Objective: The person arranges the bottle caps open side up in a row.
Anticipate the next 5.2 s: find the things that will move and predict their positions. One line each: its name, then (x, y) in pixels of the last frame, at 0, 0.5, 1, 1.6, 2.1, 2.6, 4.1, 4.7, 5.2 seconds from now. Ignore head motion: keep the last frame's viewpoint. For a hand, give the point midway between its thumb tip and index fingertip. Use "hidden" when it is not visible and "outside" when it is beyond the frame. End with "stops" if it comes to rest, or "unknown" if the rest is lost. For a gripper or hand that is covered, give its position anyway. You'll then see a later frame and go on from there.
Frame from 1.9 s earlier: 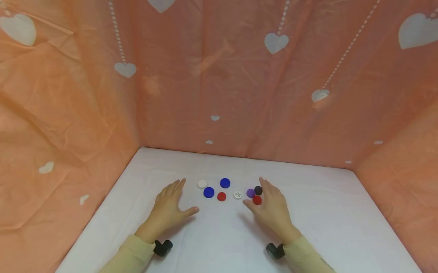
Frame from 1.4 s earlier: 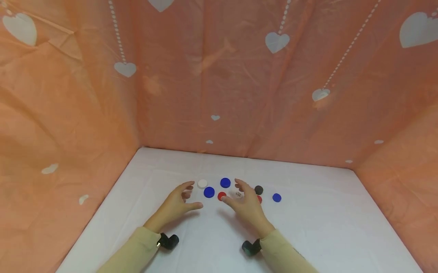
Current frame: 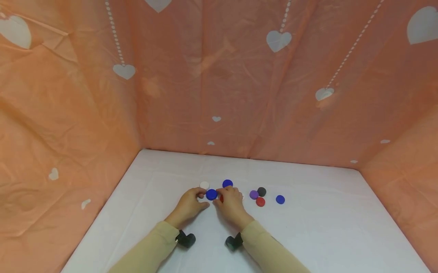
blue bottle cap: (211, 195) (210, 197) (211, 206) (210, 207) (207, 209) (206, 213) stops
left hand: (205, 198) (205, 199) (206, 207) (206, 209) (201, 211) (199, 212) (199, 214) (194, 194) (198, 189)
right hand: (213, 196) (211, 198) (211, 207) (211, 206) (209, 209) (208, 213) (206, 216) (207, 194) (206, 187)

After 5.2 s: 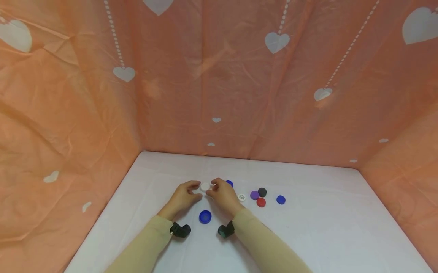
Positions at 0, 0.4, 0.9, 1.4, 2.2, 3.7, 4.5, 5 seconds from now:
plain white bottle cap: (205, 187) (205, 187) (204, 191) (203, 189) (215, 205) stops
left hand: (198, 190) (198, 192) (199, 193) (198, 191) (210, 206) stops
right hand: (206, 188) (206, 191) (205, 192) (204, 190) (215, 206) stops

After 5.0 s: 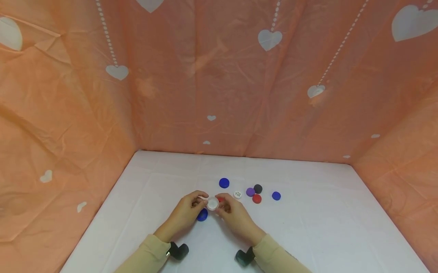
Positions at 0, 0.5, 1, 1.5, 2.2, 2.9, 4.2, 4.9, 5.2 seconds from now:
plain white bottle cap: (213, 204) (213, 207) (214, 214) stops
left hand: (206, 201) (209, 210) (205, 216) (205, 218) (205, 217) (211, 190) (216, 185) stops
right hand: (212, 204) (212, 208) (214, 214) (214, 216) (214, 215) (227, 184) (223, 183) (219, 187) (219, 186)

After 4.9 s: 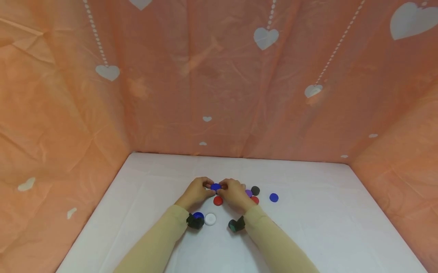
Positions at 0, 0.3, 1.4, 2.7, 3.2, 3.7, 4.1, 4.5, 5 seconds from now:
blue bottle cap: (216, 187) (216, 188) (216, 196) (217, 200) (217, 203) (218, 205) (218, 206) (219, 209) (222, 214)
left hand: (212, 190) (211, 190) (211, 197) (210, 200) (210, 201) (210, 203) (212, 205) (215, 211) (215, 218)
right hand: (215, 189) (215, 188) (216, 196) (219, 201) (219, 204) (219, 206) (218, 207) (219, 209) (221, 214)

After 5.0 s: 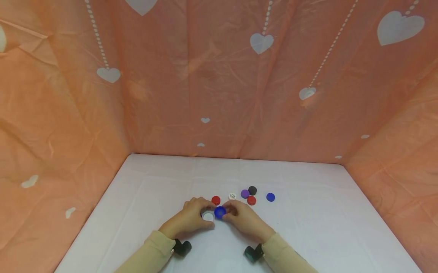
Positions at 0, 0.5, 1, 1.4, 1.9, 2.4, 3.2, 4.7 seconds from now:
left hand: (213, 217) (212, 221) (210, 210) (208, 199) (209, 202) (210, 203) (210, 204) (217, 202)
right hand: (219, 213) (218, 217) (219, 209) (218, 198) (216, 201) (213, 202) (212, 203) (219, 203)

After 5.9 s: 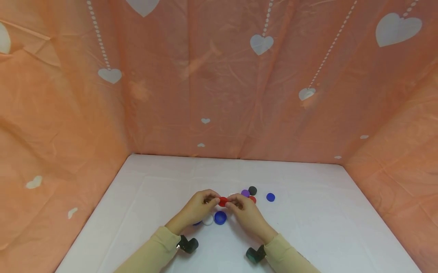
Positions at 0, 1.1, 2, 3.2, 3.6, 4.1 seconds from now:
red bottle cap: (223, 202) (227, 208) (232, 215) stops
left hand: (218, 200) (224, 210) (227, 217) (226, 201) stops
right hand: (223, 203) (226, 208) (231, 217) (232, 201) stops

